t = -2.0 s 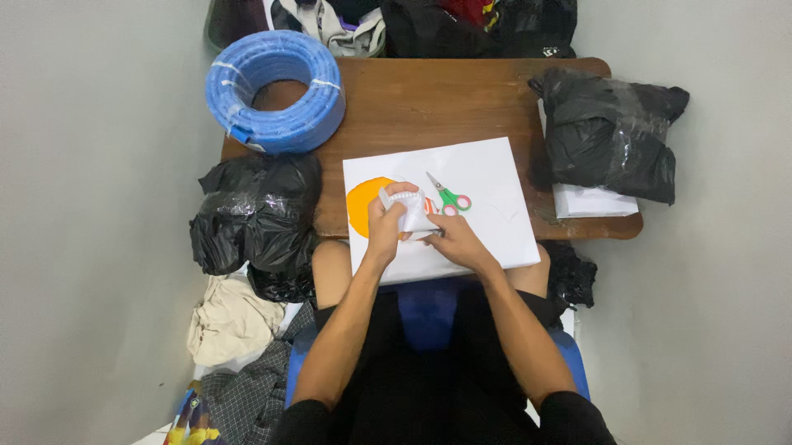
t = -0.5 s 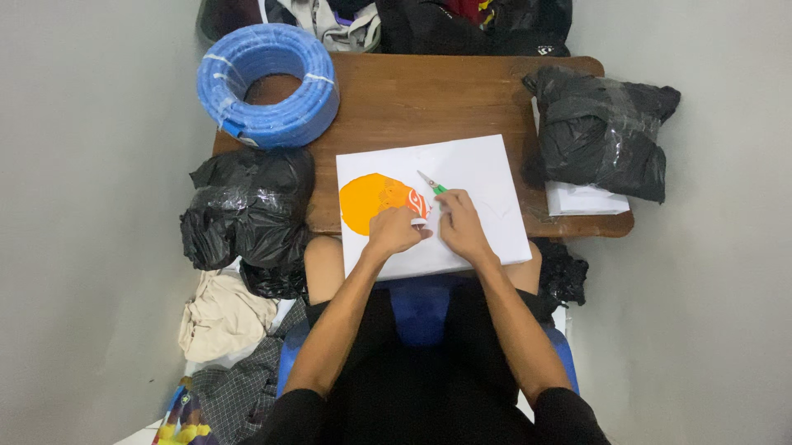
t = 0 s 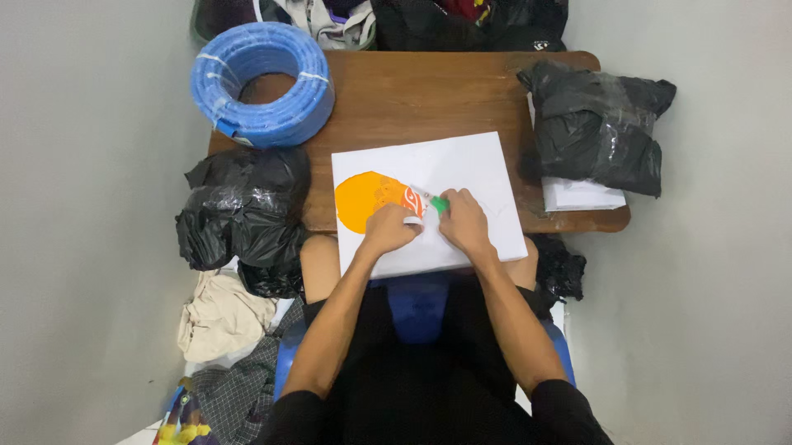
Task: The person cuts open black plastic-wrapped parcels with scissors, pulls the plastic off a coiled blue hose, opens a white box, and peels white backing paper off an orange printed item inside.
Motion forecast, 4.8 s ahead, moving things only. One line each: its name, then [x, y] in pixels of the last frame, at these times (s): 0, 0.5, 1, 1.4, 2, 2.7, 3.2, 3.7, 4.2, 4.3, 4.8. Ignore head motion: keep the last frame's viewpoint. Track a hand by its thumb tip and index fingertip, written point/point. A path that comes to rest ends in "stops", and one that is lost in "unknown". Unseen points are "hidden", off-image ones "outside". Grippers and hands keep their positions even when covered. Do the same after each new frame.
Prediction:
green-handled scissors: [437, 203] [431, 229] [440, 257] [428, 255] [430, 255] [430, 242] [431, 241] [429, 239] [462, 208] [458, 207] [443, 215]
left hand: [421, 230]/[418, 225] [419, 227]/[416, 219] [417, 224]/[414, 222] [418, 223]/[413, 222] [416, 223]/[411, 224] [416, 222]/[406, 228] [418, 222]/[413, 228] [406, 208]/[410, 213] [413, 202]/[415, 195] [409, 200]/[416, 193] [402, 195]/[410, 192]
right hand: [444, 213]/[445, 198] [431, 242]/[431, 217] [443, 238]/[435, 267] [435, 237]/[420, 260] [433, 241]/[423, 261] [421, 238]/[419, 253] [430, 230]/[422, 247] [419, 245]/[419, 247] [441, 222]/[468, 200] [440, 224]/[468, 198] [451, 230]/[451, 218]

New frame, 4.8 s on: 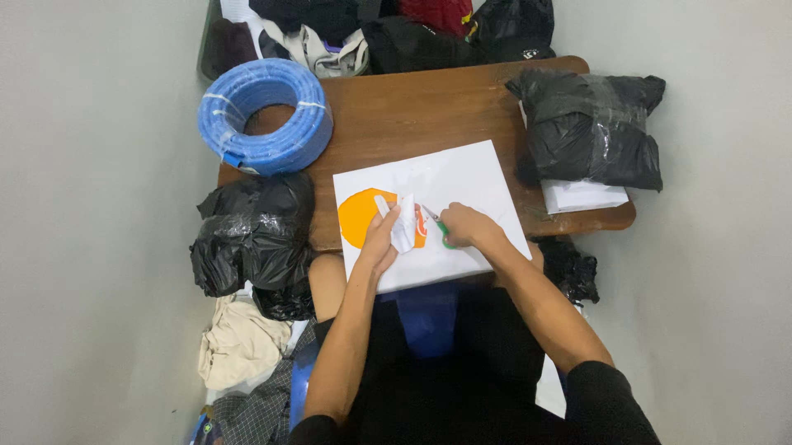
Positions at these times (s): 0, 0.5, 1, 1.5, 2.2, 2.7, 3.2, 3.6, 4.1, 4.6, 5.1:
green-handled scissors: [441, 225] [443, 226] [445, 227] [445, 227] [445, 227] [445, 227] [440, 227] [449, 225] [453, 234] [447, 260] [431, 268]
large white paper scrap: [402, 222] [422, 201] [499, 186] [557, 203] [564, 270] [565, 279] [566, 289] stops
left hand: [398, 208]/[405, 205] [444, 209]/[440, 187] [513, 259]/[486, 197] [573, 232]/[547, 171] [559, 262]/[560, 258] [544, 234]/[547, 228] [412, 224]/[409, 212] [417, 224]/[414, 221] [415, 229]/[413, 223] [423, 235]/[419, 228] [421, 231]/[419, 224]
right hand: [450, 239]/[449, 227] [420, 226]/[419, 194] [504, 169]/[502, 167] [565, 200]/[563, 189] [567, 272]/[581, 265] [568, 213]/[571, 210] [438, 243]/[451, 232] [446, 241]/[462, 238] [456, 251]/[450, 244] [445, 262]/[441, 271] [438, 257]/[422, 274]

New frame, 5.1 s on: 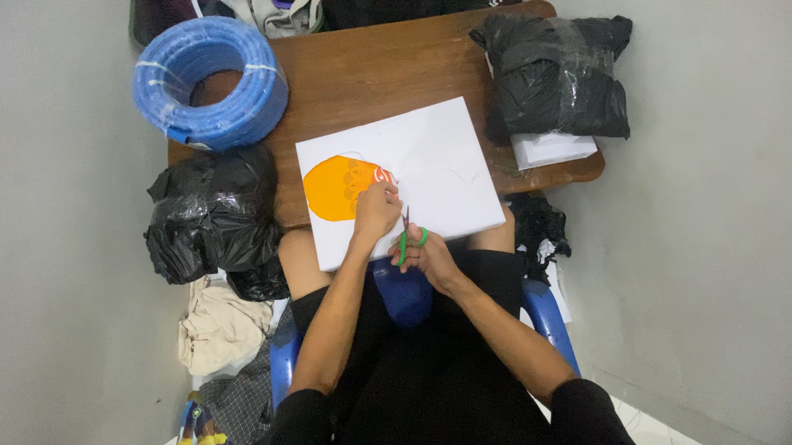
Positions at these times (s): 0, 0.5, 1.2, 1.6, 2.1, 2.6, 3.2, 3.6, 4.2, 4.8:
green-handled scissors: [406, 237] [408, 234] [415, 226] [412, 211] [411, 197] [407, 189] [422, 183] [432, 176] [419, 161] [400, 162]
small white paper scrap: hidden [402, 207] [402, 207] [400, 207] [400, 207] [398, 203] [398, 194] [396, 177] [396, 190] [393, 195]
left hand: [396, 200]/[394, 194] [399, 202]/[399, 195] [397, 199]/[399, 195] [394, 200]/[397, 197] [396, 201]/[398, 197] [398, 201]/[399, 203] [401, 173]/[390, 182] [386, 155]/[371, 169] [391, 174]/[370, 171] [393, 184]/[373, 177]
right hand: [413, 226]/[398, 244] [404, 236]/[398, 242] [418, 218]/[410, 233] [408, 208]/[405, 221] [406, 197]/[406, 209] [402, 190]/[402, 201] [421, 191]/[420, 200] [430, 175]/[444, 196] [416, 165]/[422, 182] [404, 170]/[408, 182]

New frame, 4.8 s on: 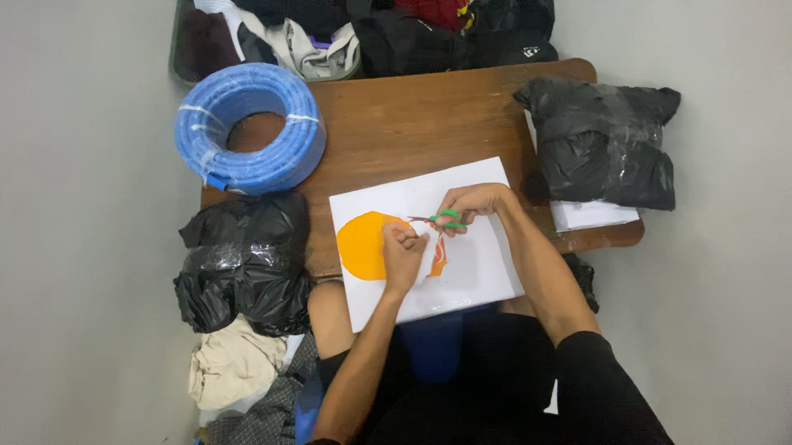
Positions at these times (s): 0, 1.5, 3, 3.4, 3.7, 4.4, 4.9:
green-handled scissors: [439, 219] [448, 245] [447, 212] [484, 232] [546, 224] [537, 216] [537, 216]
small white paper scrap: [426, 247] [430, 209] [421, 193] [425, 199] [451, 201] [510, 203] [485, 213]
left hand: [426, 236]/[406, 227] [421, 224]/[423, 215] [414, 203]/[417, 187] [416, 210]/[416, 186] [469, 218]/[485, 186] [492, 193]/[498, 196] [483, 211]/[484, 209]
right hand: [441, 225]/[442, 235] [446, 231]/[443, 253] [440, 216]/[442, 222] [483, 247]/[479, 236] [532, 240]/[550, 232] [531, 225]/[528, 210] [505, 227]/[504, 225]

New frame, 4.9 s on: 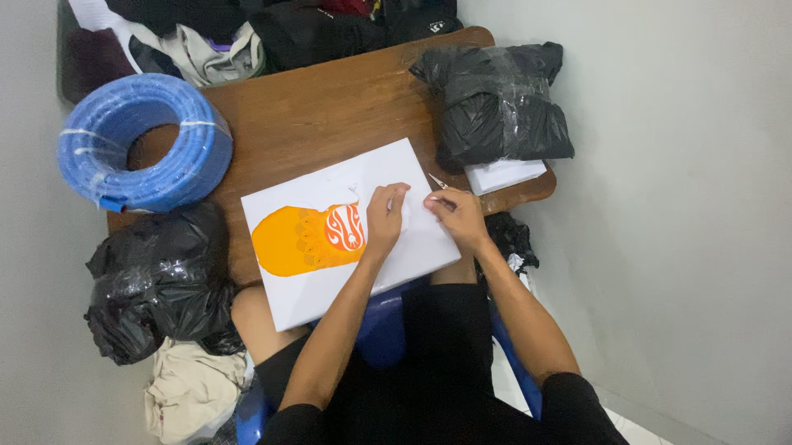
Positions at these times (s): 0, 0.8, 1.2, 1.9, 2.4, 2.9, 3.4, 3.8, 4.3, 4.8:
small white paper scrap: [398, 194] [423, 181] [466, 190] [530, 206] [536, 248] [535, 255] [533, 263] stops
white paper strip: hidden hidden hidden hidden hidden hidden hidden [349, 189] [289, 192] [287, 203]
left hand: [403, 193]/[406, 191] [416, 172]/[425, 179] [462, 191]/[470, 177] [523, 205]/[524, 198] [523, 250]/[524, 248] [531, 233]/[537, 224] [355, 204]/[345, 188] [362, 194]/[364, 186] [286, 192]/[292, 203] [301, 206]/[301, 202]
right hand: [426, 206]/[426, 204] [435, 214]/[429, 194] [472, 187]/[475, 182] [531, 212]/[533, 203] [546, 245]/[549, 242] [526, 226]/[527, 221] [386, 228]/[382, 212] [369, 211]/[364, 195] [361, 195]/[361, 186] [311, 227]/[305, 200]

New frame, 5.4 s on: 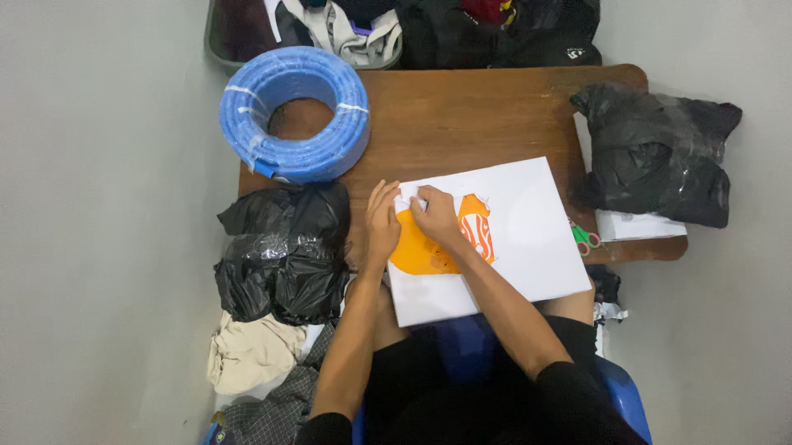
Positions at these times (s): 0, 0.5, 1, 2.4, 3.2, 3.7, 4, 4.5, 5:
white paper strip: [415, 199] [408, 215] stops
wide white backing paper piece: hidden hidden hidden hidden hidden [527, 234] [519, 225] [463, 217] [473, 217]
left hand: [391, 206]/[400, 191] [387, 207]/[398, 192] [463, 262]/[465, 256] [502, 282]/[490, 248] [495, 235]/[507, 222] [522, 247]/[515, 234] [514, 229]/[504, 229] [452, 203]/[446, 208] [465, 205]/[464, 205]
right hand: [413, 198]/[422, 200] [476, 230]/[474, 235] [486, 282]/[474, 269] [508, 264]/[513, 257] [526, 285]/[532, 243] [532, 246]/[535, 228] [530, 243]/[535, 226] [530, 236]/[532, 230] [473, 248]/[486, 201]

